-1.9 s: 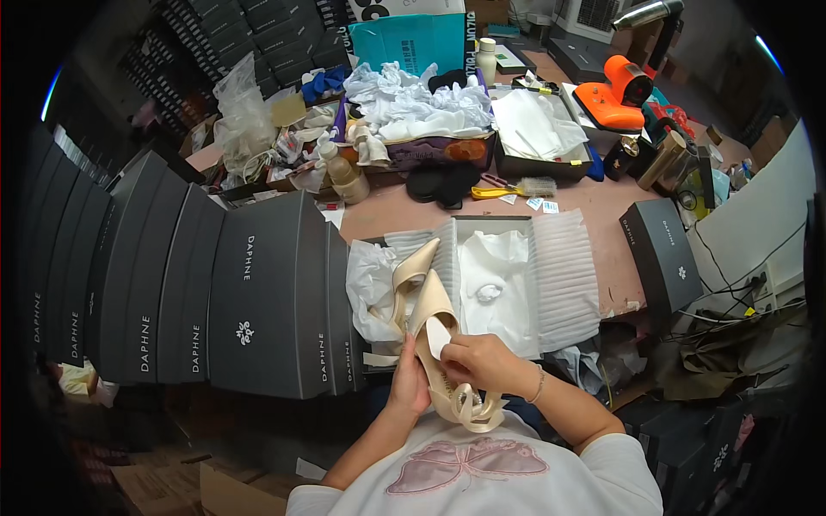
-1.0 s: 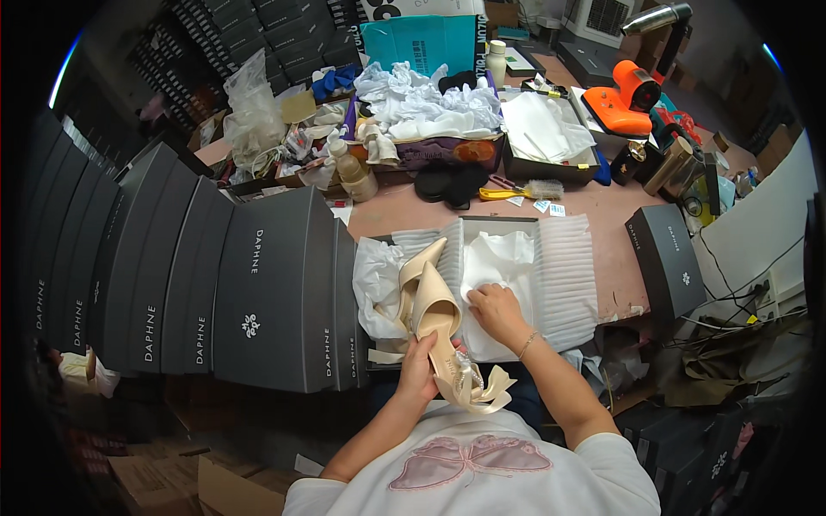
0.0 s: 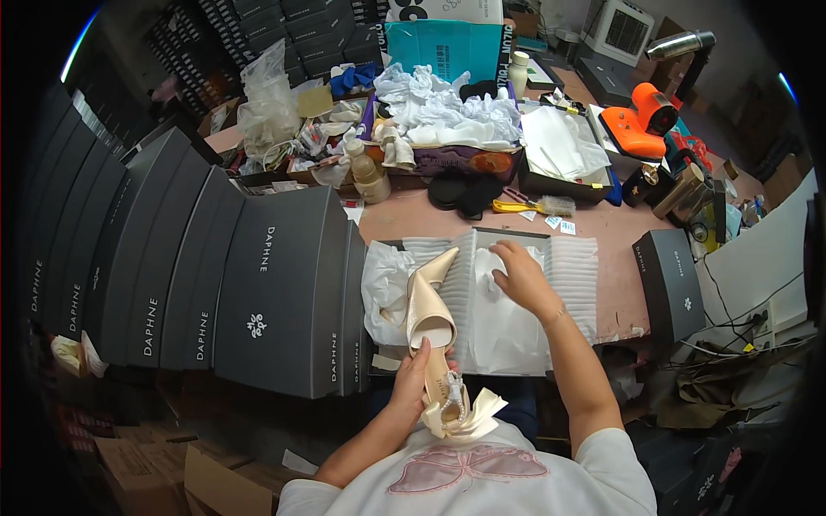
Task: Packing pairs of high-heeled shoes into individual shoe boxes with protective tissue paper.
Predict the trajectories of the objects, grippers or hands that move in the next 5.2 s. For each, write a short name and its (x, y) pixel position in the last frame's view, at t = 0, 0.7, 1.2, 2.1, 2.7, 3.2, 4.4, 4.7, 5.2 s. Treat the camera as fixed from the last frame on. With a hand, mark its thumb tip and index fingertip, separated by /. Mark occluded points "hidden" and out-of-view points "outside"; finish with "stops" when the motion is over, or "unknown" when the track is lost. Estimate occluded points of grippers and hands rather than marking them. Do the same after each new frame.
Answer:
cream satin high-heeled shoe: (435, 355) (469, 379) (444, 355) (474, 342) (516, 313) (510, 312) (542, 336) (546, 346) (544, 368)
cream satin high-heeled shoe: (430, 275) (430, 275) (430, 275) (430, 275) (424, 302) (440, 308) (468, 313) (468, 330) (471, 360)
white toe insert: (434, 337) (434, 326) (434, 318) hidden hidden hidden hidden hidden hidden
crumpled tissue wad: (496, 284) (481, 311) (466, 337) (505, 311) (522, 299) (516, 297) hidden hidden hidden
left hand: (426, 340)/(444, 345) (443, 350)/(457, 346) (419, 330)/(435, 327) (434, 317)/(473, 317) (410, 315)/(401, 299) (428, 319)/(441, 299) (458, 338)/(461, 331) (453, 317)/(468, 312) (447, 320)/(470, 320)
right hand: (497, 273)/(491, 250) (456, 331)/(458, 297) (474, 335)/(471, 316) (513, 338)/(530, 293) (497, 329)/(485, 318) (493, 331)/(483, 319) (503, 349)/(495, 332) (509, 328)/(491, 328) (518, 324)/(480, 326)

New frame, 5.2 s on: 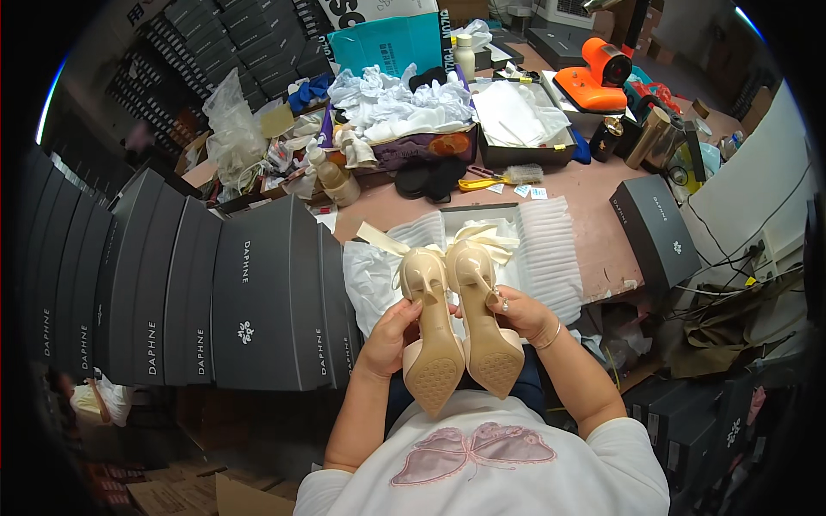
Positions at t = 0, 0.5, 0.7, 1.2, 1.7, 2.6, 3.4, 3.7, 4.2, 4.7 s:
cream satin high-heeled shoe: (484, 320) (569, 260) stops
cream satin high-heeled shoe: (432, 329) (441, 312) (482, 324) (534, 279) (614, 281) (481, 346) (487, 298) (502, 307) (522, 309) (605, 256)
white shoe dust bag: (483, 261) (483, 261) (483, 261) (480, 279) (497, 157) (418, 262) (489, 284) (516, 282) (526, 317) (605, 256)
left hand: (419, 299)/(444, 296) (450, 312)/(462, 303) (465, 355)/(463, 346) (489, 229)/(485, 230) (515, 222)/(523, 210) (418, 290)/(423, 273) (498, 379)/(524, 361) (455, 326)/(440, 300) (495, 326)/(508, 274) (591, 311)/(595, 283)
right hand: (490, 292)/(457, 302) (554, 250)/(564, 250) (536, 264)/(533, 235) (549, 350)/(553, 323) (677, 360)/(653, 329) (562, 337)/(532, 331) (468, 340)/(466, 312) (474, 342)/(471, 313) (545, 348)/(545, 285) (632, 233)/(632, 235)

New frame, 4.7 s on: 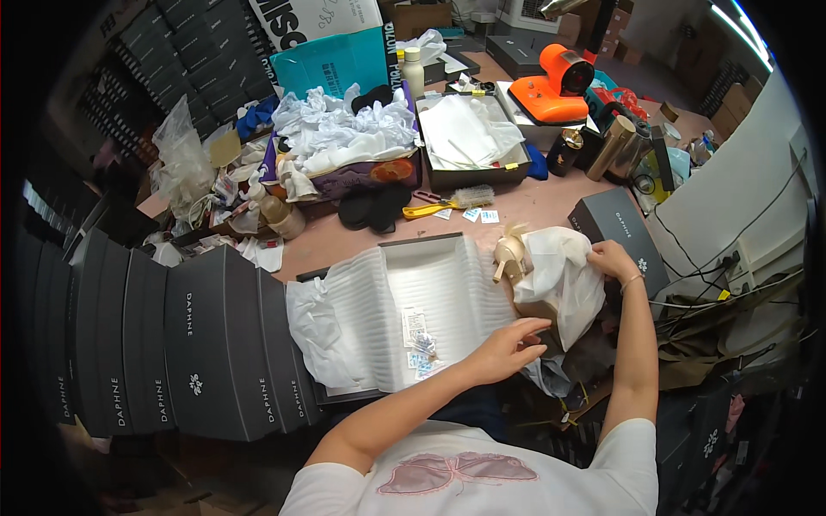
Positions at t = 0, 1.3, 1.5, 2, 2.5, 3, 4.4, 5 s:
cream satin high-heeled shoe: (512, 262) (461, 377) (458, 381) (473, 353) (457, 331) (458, 336) (519, 326) (402, 317)
white shoe dust bag: (314, 329) (314, 329) (314, 329) (312, 299) (354, 333) (347, 339) (509, 332) (402, 322)
white ribbed foam sheet: (413, 307) (413, 307) (413, 307) (413, 307) (413, 307) (413, 307) (413, 307) (360, 338)
left hand: (542, 346)/(546, 315) (434, 414)/(451, 391) (438, 402)/(462, 381) (329, 276)/(325, 274) (350, 366)/(354, 354) (408, 390)/(424, 362) (440, 361)/(447, 334) (318, 303)/(316, 302)
right hand: (590, 253)/(590, 254) (507, 402)/(464, 311) (499, 415)/(473, 375) (527, 385)/(500, 362) (505, 330)/(464, 323) (500, 350)/(461, 332) (540, 325)/(526, 302) (413, 356)/(423, 325)

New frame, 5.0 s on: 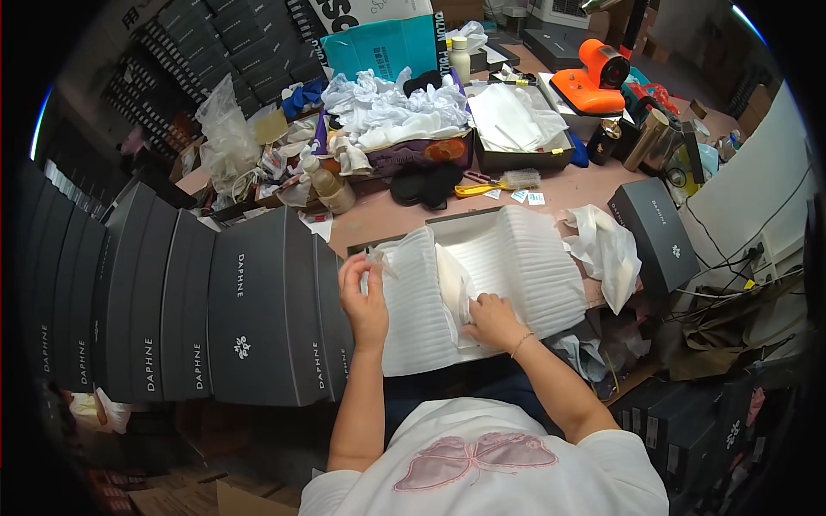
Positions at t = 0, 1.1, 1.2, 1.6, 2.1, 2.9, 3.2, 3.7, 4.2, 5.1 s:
cream satin high-heeled shoe: (609, 254) (609, 254) (606, 245) (595, 214) (482, 255) hidden hidden hidden hidden hidden
white shoe dust bag: (605, 254) (605, 254) (610, 237) (604, 220) (487, 258) hidden hidden hidden hidden hidden
white ribbed foam sheet: (432, 294) (520, 259) (521, 273) (549, 286) (549, 286) (476, 279) (441, 264) hidden hidden hidden
dark gray shoe box base: (476, 281) (476, 281) (476, 281) (476, 281) (476, 281) (476, 281) (476, 281) (476, 290) (653, 235) (653, 228)
gray DAPHNE box lid: (394, 310) (394, 310) (394, 310) (394, 310) (394, 310) (392, 277) (512, 266) (477, 279) (668, 223) (680, 216)
gray DAPHNE box lid: (252, 307) (252, 307) (252, 307) (252, 307) (252, 307) (252, 307) (252, 307) (252, 307) (252, 307) (297, 290)
left hand: (378, 268)/(376, 267) (480, 294)/(470, 289) (483, 308)/(474, 293) (469, 265)/(460, 244) (475, 258)/(462, 250) (397, 335)/(404, 322) (475, 335)/(473, 309) (449, 311)/(448, 308) (593, 361)/(604, 321) (284, 350)/(273, 347)
right hand: (462, 330)/(473, 300) (523, 278)/(530, 261) (593, 255)/(611, 231) (632, 268)/(635, 241) (499, 274)/(502, 255) (463, 323)/(461, 287) (546, 255)/(537, 255) (507, 272)/(507, 263) (663, 232)/(683, 204) (364, 299)/(358, 268)

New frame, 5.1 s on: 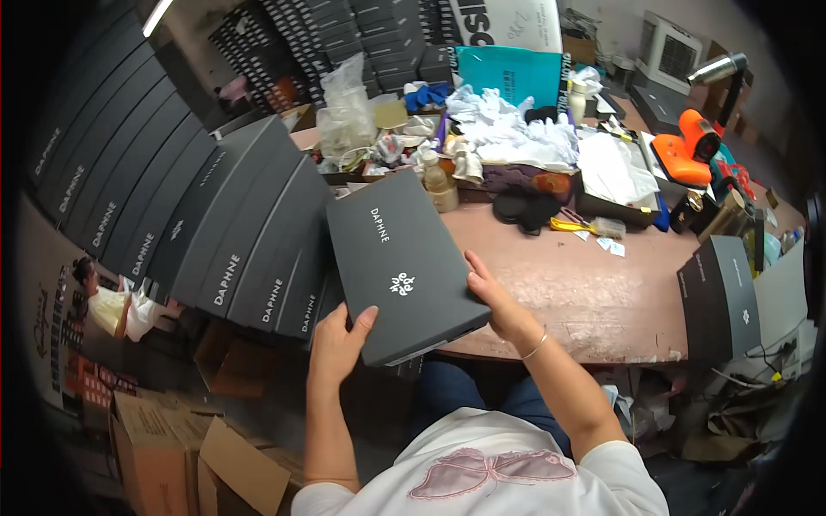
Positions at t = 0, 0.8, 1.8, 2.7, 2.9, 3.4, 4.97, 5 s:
gray DAPHNE box lid: (400, 262) (552, 286) (447, 297) stops
dark gray shoe box base: (416, 297) (548, 320) stops
white ribbed foam sheet: hidden hidden (550, 264) (523, 276) stops
white paper tags: hidden hidden (556, 297) (535, 348) (515, 349) (481, 336) (525, 375) (525, 375)
cream satin high-heeled shoe: hidden hidden (551, 296) (551, 296) (551, 296) (531, 303) (535, 319) (532, 323)
white shoe dust bag: hidden hidden (553, 295) (553, 295) (553, 295) (531, 307) (495, 320) (489, 320)
left hand: (375, 309)/(358, 306) (481, 325)/(471, 299) (541, 345)/(542, 311) (519, 353)/(528, 337) (528, 358)/(523, 330) (488, 326)/(493, 321) (404, 288)/(421, 282) (390, 282)/(406, 273)
right hand: (463, 288)/(459, 261) (578, 320)/(565, 309) (493, 365)/(488, 337) (557, 352)/(553, 333) (526, 360)/(526, 338) (526, 353)/(535, 341) (571, 360)/(577, 331) (572, 359)/(576, 333)

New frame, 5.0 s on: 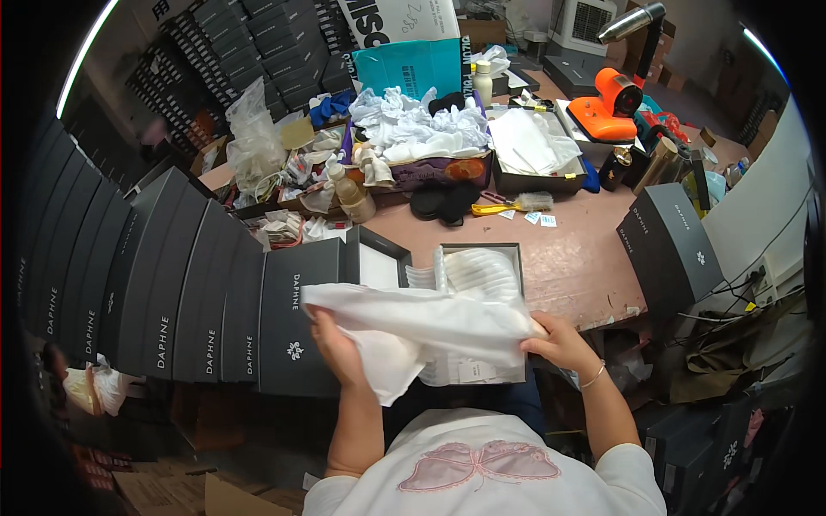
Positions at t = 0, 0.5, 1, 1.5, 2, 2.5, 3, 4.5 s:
cream satin high-heeled shoe: (452, 325) (505, 265) (443, 356) (420, 350) (440, 364) (428, 358) (416, 353) (449, 375)
white shoe dust bag: (410, 329) (397, 276) (398, 265) stops
crumpled tissue wad: hidden (528, 278) (451, 350) (476, 311) (464, 295) stops
white toe insert: hidden hidden hidden (420, 335) (422, 340) (423, 346) (461, 287) (461, 287)
left hand: (313, 309)/(328, 296) (433, 290)/(424, 291) (420, 327)/(460, 325) (392, 335)/(434, 329) (412, 346)/(450, 337) (395, 341)/(428, 333) (387, 334)/(421, 329) (411, 321)/(419, 308)
right hand: (517, 344)/(517, 317) (549, 293)/(543, 283) (462, 363)/(457, 335) (480, 321)/(483, 294) (442, 344)/(433, 337) (437, 365)/(430, 337) (465, 331)/(473, 313) (411, 362)/(415, 332)

